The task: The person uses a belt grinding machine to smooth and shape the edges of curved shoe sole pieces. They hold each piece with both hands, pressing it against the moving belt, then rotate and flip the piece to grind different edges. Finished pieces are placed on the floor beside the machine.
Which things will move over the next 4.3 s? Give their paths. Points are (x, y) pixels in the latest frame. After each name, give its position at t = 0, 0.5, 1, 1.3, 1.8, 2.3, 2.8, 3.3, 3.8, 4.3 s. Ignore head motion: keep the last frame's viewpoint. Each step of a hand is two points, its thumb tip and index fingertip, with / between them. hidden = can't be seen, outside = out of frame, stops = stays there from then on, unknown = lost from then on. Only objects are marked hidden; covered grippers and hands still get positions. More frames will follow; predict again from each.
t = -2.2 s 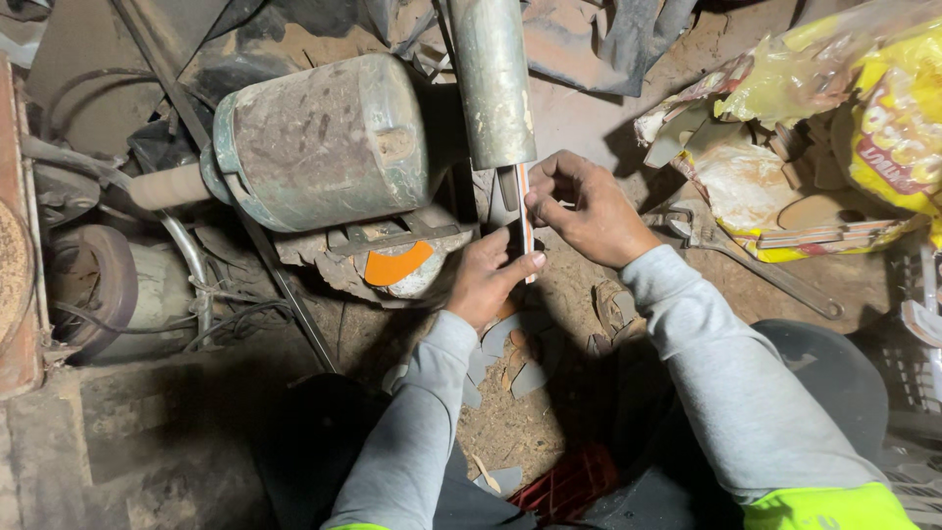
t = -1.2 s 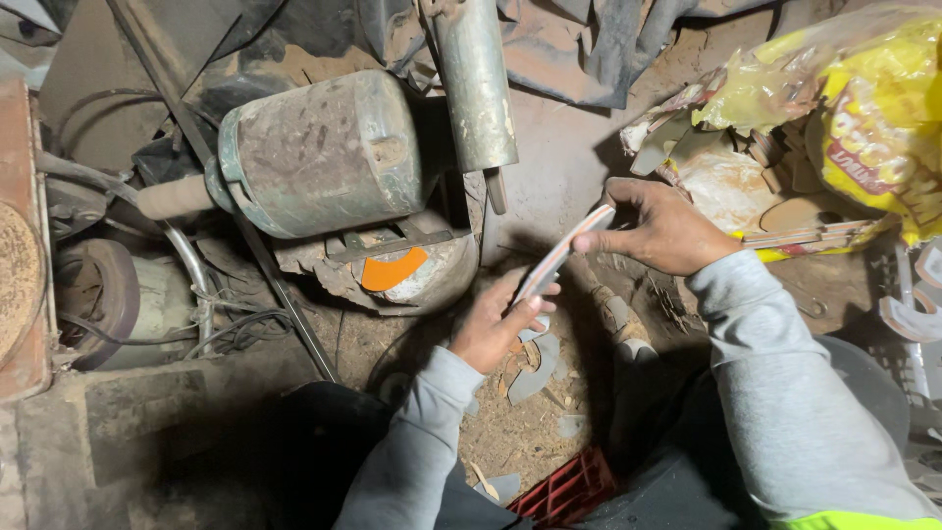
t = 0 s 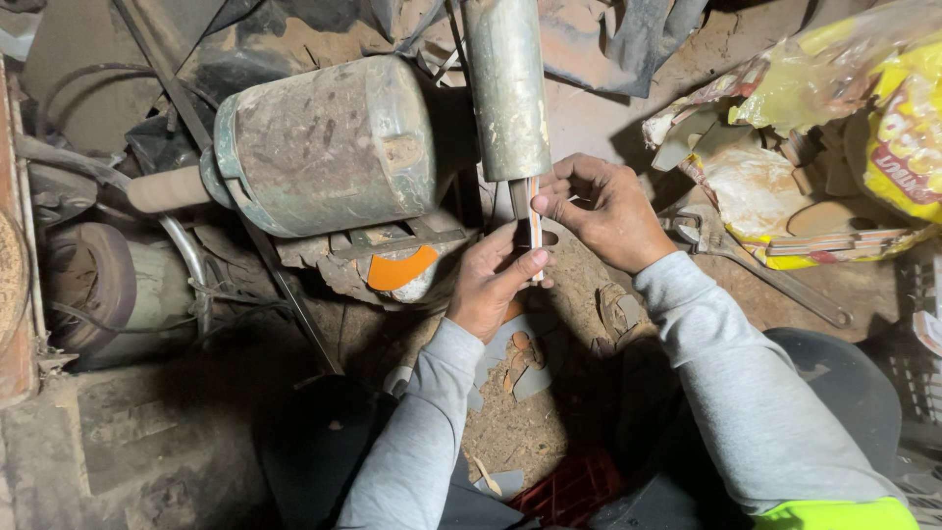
curved grey sole piece with orange layer: (534, 224) (550, 199) (532, 222) (556, 224) (532, 222) (552, 253) (534, 228) (541, 276) (532, 243) (534, 253)
left hand: (542, 254)/(546, 225) (550, 269)/(541, 220) (540, 259)/(543, 224) (551, 287)/(524, 233) (541, 251)/(546, 223) (557, 315)/(533, 266) (541, 261)/(544, 229) (557, 323)/(546, 284) (543, 279)/(549, 264) (542, 300)/(551, 290)
right hand: (538, 207)/(541, 192) (550, 218)/(553, 197) (537, 210)/(547, 195) (559, 243)/(562, 221) (538, 202)/(554, 186) (556, 270)/(554, 248) (537, 206)/(543, 190) (543, 273)/(542, 255) (539, 229)/(541, 204) (542, 247)/(539, 232)

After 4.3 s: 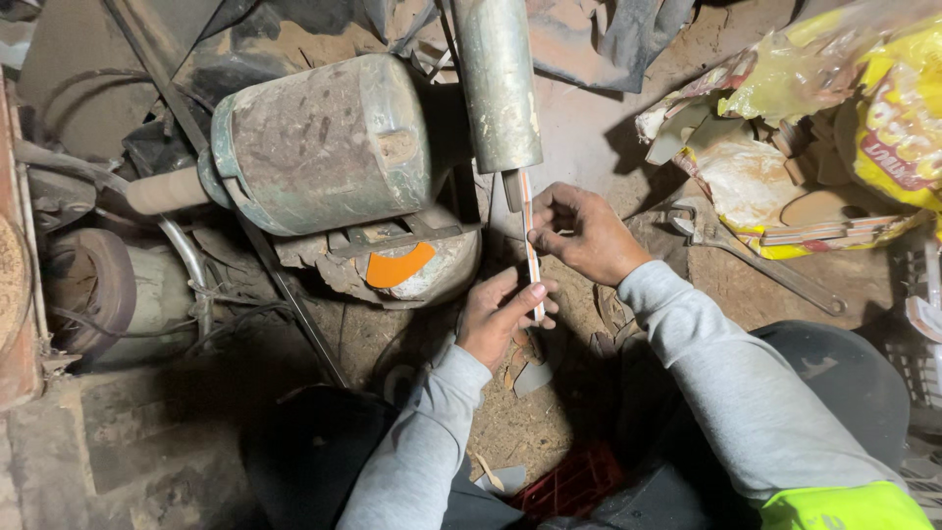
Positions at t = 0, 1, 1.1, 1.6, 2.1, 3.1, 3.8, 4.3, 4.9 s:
curved grey sole piece with orange layer: (530, 243) (529, 244) (530, 245) (539, 259) (538, 260) (580, 290) (793, 175) hidden hidden
left hand: (539, 289)/(548, 279) (540, 284)/(545, 270) (541, 292)/(547, 277) (550, 321)/(535, 281) (547, 314)/(522, 268) (538, 318)/(595, 325) (451, 292)/(444, 273) (453, 288)/(439, 272) (545, 375)/(540, 343)
right hand: (538, 236)/(535, 222) (532, 224)/(534, 212) (534, 231)/(534, 218) (552, 264)/(546, 239) (570, 267)/(563, 230) (607, 275)/(596, 240) (785, 214)/(798, 195) (814, 499)/(834, 490) (639, 276)/(649, 250)

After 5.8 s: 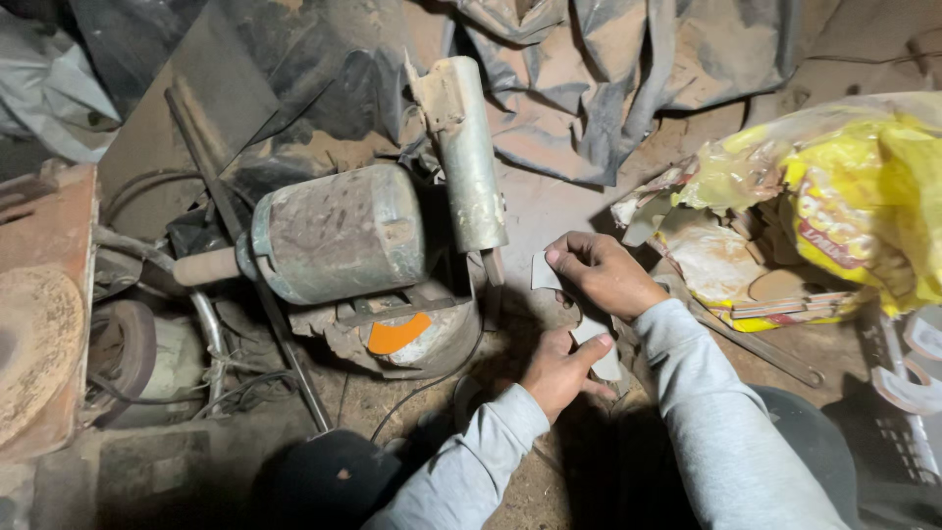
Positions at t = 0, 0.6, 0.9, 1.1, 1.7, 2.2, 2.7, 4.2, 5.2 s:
curved grey sole piece with orange layer: (586, 317) (552, 283) (553, 288) (554, 300) (542, 289) (549, 305) (548, 308) (522, 264) (510, 256)
left hand: (603, 338)/(606, 334) (579, 304)/(588, 296) (580, 310)/(587, 309) (580, 329)/(565, 319) (577, 310)/(580, 315) (558, 342)/(550, 324) (580, 347)/(570, 333) (576, 309)/(586, 307) (533, 290)/(540, 294)
right hand: (552, 257)/(555, 270) (514, 240)/(523, 245) (515, 243)/(525, 250) (536, 263)/(538, 255) (512, 240)/(521, 245) (558, 278)/(557, 281) (548, 287)/(558, 292) (527, 257)/(538, 261) (513, 234)/(523, 239)

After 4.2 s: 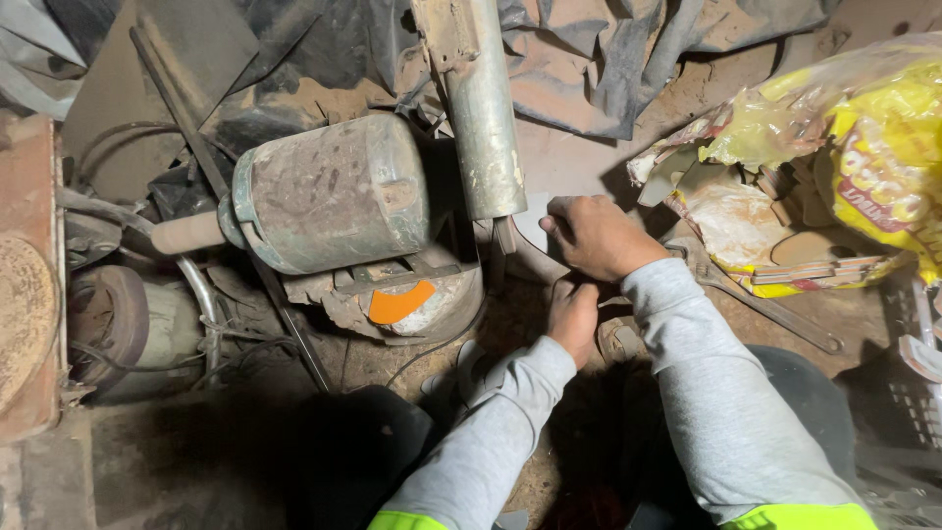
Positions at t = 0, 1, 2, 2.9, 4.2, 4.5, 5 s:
curved grey sole piece with orange layer: (542, 230) (530, 220) (586, 278) (543, 224) (530, 227) (531, 223) (601, 337)
left hand: (596, 278)/(607, 275) (551, 257)/(558, 262) (613, 328)/(620, 318) (650, 244)/(663, 242) (555, 270)/(558, 274) (562, 273)/(566, 279) (652, 424)/(628, 417)
right hand: (546, 221)/(557, 225) (530, 195)/(540, 200) (595, 262)/(589, 262) (552, 224)/(553, 219) (533, 195)/(542, 193) (529, 198)/(540, 198) (590, 332)/(589, 333)

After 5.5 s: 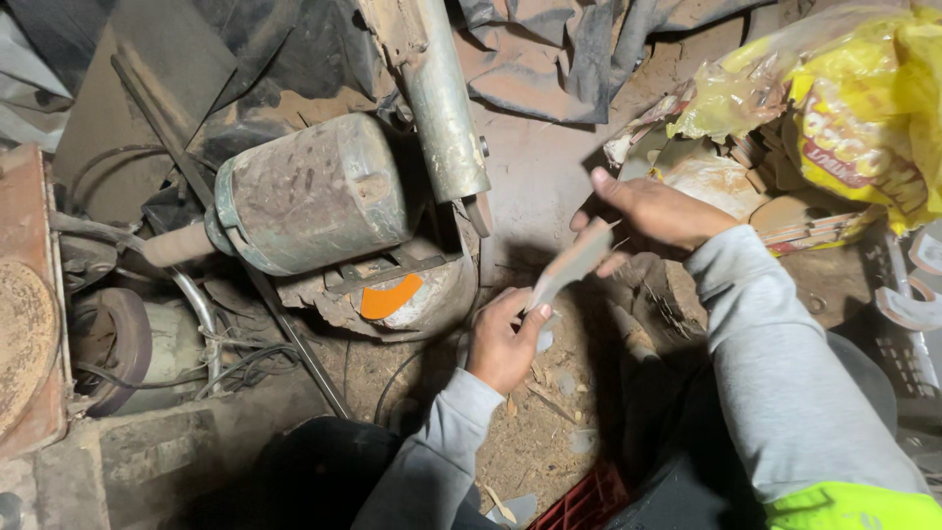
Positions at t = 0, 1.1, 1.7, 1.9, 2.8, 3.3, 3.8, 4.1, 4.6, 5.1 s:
curved grey sole piece with orange layer: (570, 264) (515, 219) (528, 270) (529, 267) (515, 227) (524, 264) (531, 271) (543, 266) (539, 265) (541, 246)
left hand: (545, 307)/(547, 294) (524, 232)/(539, 234) (546, 304)/(547, 299) (528, 309)/(521, 306) (526, 243)/(539, 234) (543, 292)/(547, 281) (505, 309)/(505, 288) (515, 307)/(513, 277) (545, 275)/(560, 265) (544, 282)/(564, 254)
right hand: (589, 187)/(582, 237) (496, 168)/(507, 179) (526, 236)/(543, 242) (547, 245)/(547, 249) (498, 178)/(513, 186) (515, 230)/(539, 234) (559, 264)/(553, 258) (563, 255)/(545, 248) (534, 224)/(555, 232) (538, 195)/(545, 196)

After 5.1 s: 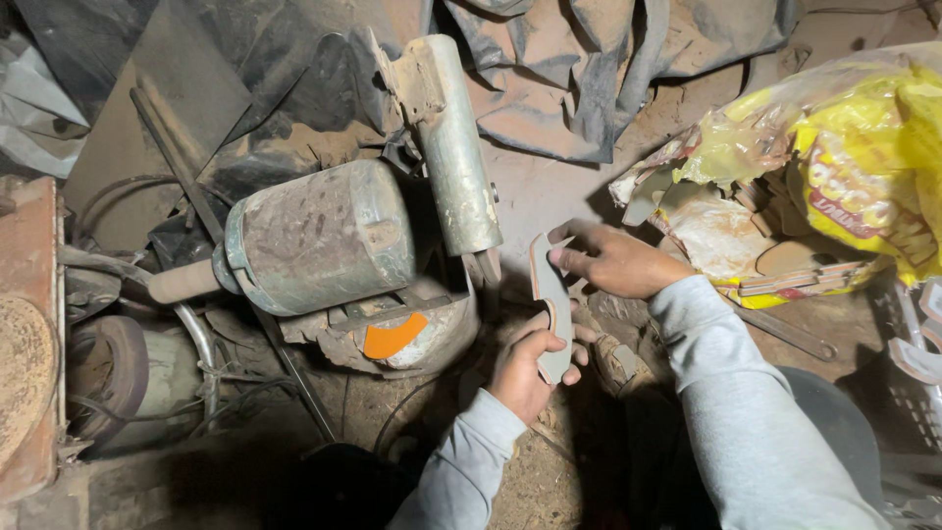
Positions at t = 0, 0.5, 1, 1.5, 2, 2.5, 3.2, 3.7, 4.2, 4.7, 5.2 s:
curved grey sole piece with orange layer: (552, 302) (535, 283) (530, 271) (541, 303) (539, 291) (548, 285) (524, 261) (525, 258) (537, 282) (531, 284) (552, 322)
left hand: (556, 340)/(575, 310) (542, 314)/(557, 307) (533, 294)/(550, 286) (550, 342)/(560, 333) (546, 319)/(564, 317) (596, 322)/(606, 325) (607, 304)/(611, 309) (602, 304)/(604, 303) (573, 308)/(583, 318) (534, 299)/(552, 305) (574, 364)/(565, 354)
right hand: (551, 252)/(556, 250) (511, 246)/(521, 253) (505, 230)/(524, 238) (522, 271)/(536, 260) (517, 250)/(526, 250) (525, 263)/(526, 259) (512, 252)/(520, 249) (510, 246)/(515, 238) (514, 240)/(521, 232) (508, 224)/(518, 221) (535, 289)/(548, 268)

